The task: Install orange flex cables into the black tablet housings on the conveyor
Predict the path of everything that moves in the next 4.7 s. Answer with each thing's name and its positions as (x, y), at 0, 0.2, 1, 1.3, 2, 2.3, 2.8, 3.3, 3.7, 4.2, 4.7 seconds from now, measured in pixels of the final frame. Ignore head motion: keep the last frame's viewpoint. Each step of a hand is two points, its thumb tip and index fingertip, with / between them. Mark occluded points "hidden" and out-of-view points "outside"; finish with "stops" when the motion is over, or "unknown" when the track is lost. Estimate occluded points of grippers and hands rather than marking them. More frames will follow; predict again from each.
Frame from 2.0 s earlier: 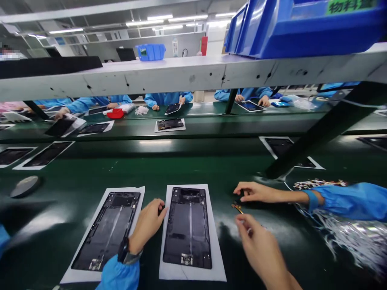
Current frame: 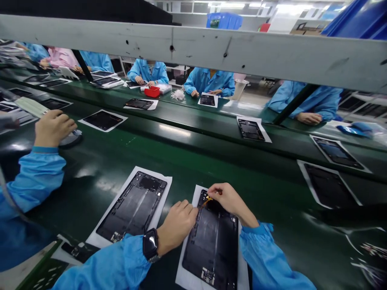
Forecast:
small red and black pressing tool: hidden hidden hidden hidden hidden hidden hidden hidden (230, 222) (209, 226) (201, 223)
left hand: (193, 214)/(195, 217) (199, 211)/(199, 214) (205, 219)/(206, 219) (202, 217)/(205, 217) (203, 221)/(207, 220) (204, 222)/(206, 220) (204, 222)/(206, 221) (202, 230)/(205, 223) (196, 230)/(204, 225) (198, 227)/(205, 217) (194, 233)/(200, 208)
right hand: (209, 193)/(208, 196) (207, 193)/(205, 194) (205, 197)/(209, 191) (206, 195)/(208, 191) (207, 196)/(209, 191) (207, 196)/(210, 190) (207, 196)/(210, 190) (220, 201)/(211, 203) (223, 221)/(225, 227) (213, 227)/(206, 225) (205, 226)/(199, 223)

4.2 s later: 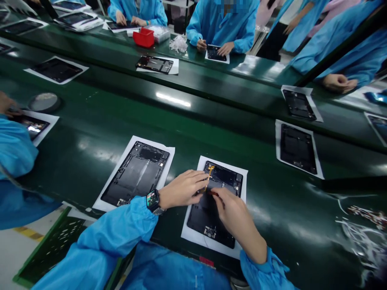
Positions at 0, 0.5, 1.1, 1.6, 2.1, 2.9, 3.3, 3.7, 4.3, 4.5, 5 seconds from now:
black tablet housing on white sheet: (215, 204) (215, 204) (215, 204) (215, 204) (215, 204) (202, 190) (189, 119) (180, 111) stops
black tablet housing on white sheet: (298, 148) (298, 148) (298, 148) (298, 148) (298, 148) (298, 148) (298, 148) (298, 148) (271, 156) (238, 196) (220, 227)
orange flex cable: (209, 179) (211, 179) (213, 179) (212, 179) (210, 177) (187, 169) (180, 139) (172, 102) stops
orange flex cable: hidden hidden hidden hidden hidden hidden hidden (313, 209) (302, 218) (295, 214) (245, 215)
small red and black pressing tool: (213, 193) (204, 191) hidden hidden hidden hidden hidden (261, 225) (293, 239) (289, 234) (286, 232)
left hand: (202, 195)/(209, 186) (198, 199)/(205, 178) (198, 199)/(205, 177) (199, 200)/(205, 177) (198, 202)/(204, 178) (211, 151)/(210, 151) (219, 86)/(214, 84) (245, 134)/(245, 129) (248, 169)/(250, 170) (219, 226)/(222, 224) (248, 240)/(248, 212)
right hand: (217, 195)/(210, 193) (209, 194)/(202, 191) (208, 195)/(198, 192) (212, 196)/(204, 193) (211, 195)/(201, 193) unknown

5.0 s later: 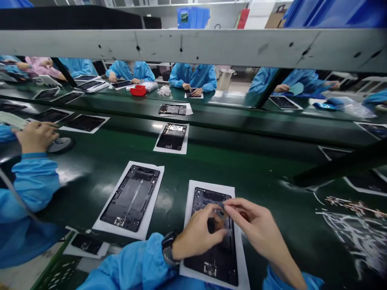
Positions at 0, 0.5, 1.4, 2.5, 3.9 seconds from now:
orange flex cable: (220, 211) (200, 201) stops
left hand: (225, 233)/(222, 208) (193, 214)/(197, 209) (198, 211)/(200, 210) (198, 216)/(200, 214) (198, 219)/(200, 211)
right hand: (227, 209)/(224, 206) (200, 189)/(199, 193) (201, 194)/(203, 188) (201, 192)/(203, 189) (212, 190)/(203, 190)

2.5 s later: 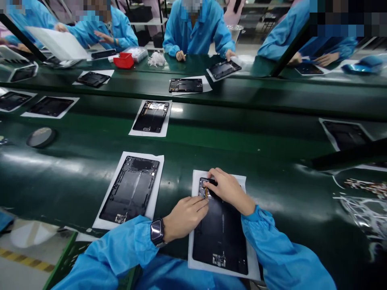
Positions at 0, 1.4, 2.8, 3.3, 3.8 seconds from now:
left hand: (205, 211)/(208, 208) (205, 213)/(208, 204) (197, 221)/(204, 189) stops
right hand: (207, 183)/(210, 180) (221, 183)/(210, 183) (208, 217)/(203, 217) stops

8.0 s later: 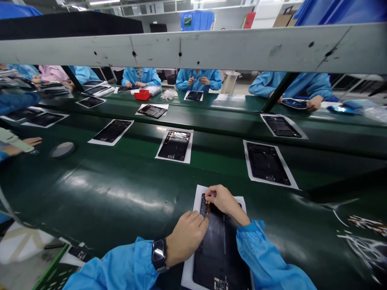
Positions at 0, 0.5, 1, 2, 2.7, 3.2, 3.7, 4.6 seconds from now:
small red and black pressing tool: hidden hidden hidden hidden hidden (215, 229) (201, 228) (199, 229)
left hand: (203, 225)/(208, 222) (208, 224)/(209, 223) (207, 226)/(210, 224) (207, 230)/(209, 226) (203, 234)/(209, 225) (200, 235)/(206, 219) stops
right hand: (207, 198)/(207, 198) (208, 201)/(211, 195) (208, 199)/(211, 195) (209, 200)/(213, 193) (223, 210)/(221, 212) (217, 233)/(214, 230) (207, 231)/(201, 231) (206, 232)/(199, 229)

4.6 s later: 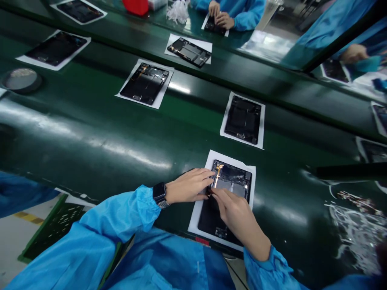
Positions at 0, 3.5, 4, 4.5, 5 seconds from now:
orange flex cable: (217, 176) hidden hidden (251, 102) (251, 102)
orange flex cable: hidden hidden hidden (247, 189) (224, 176)

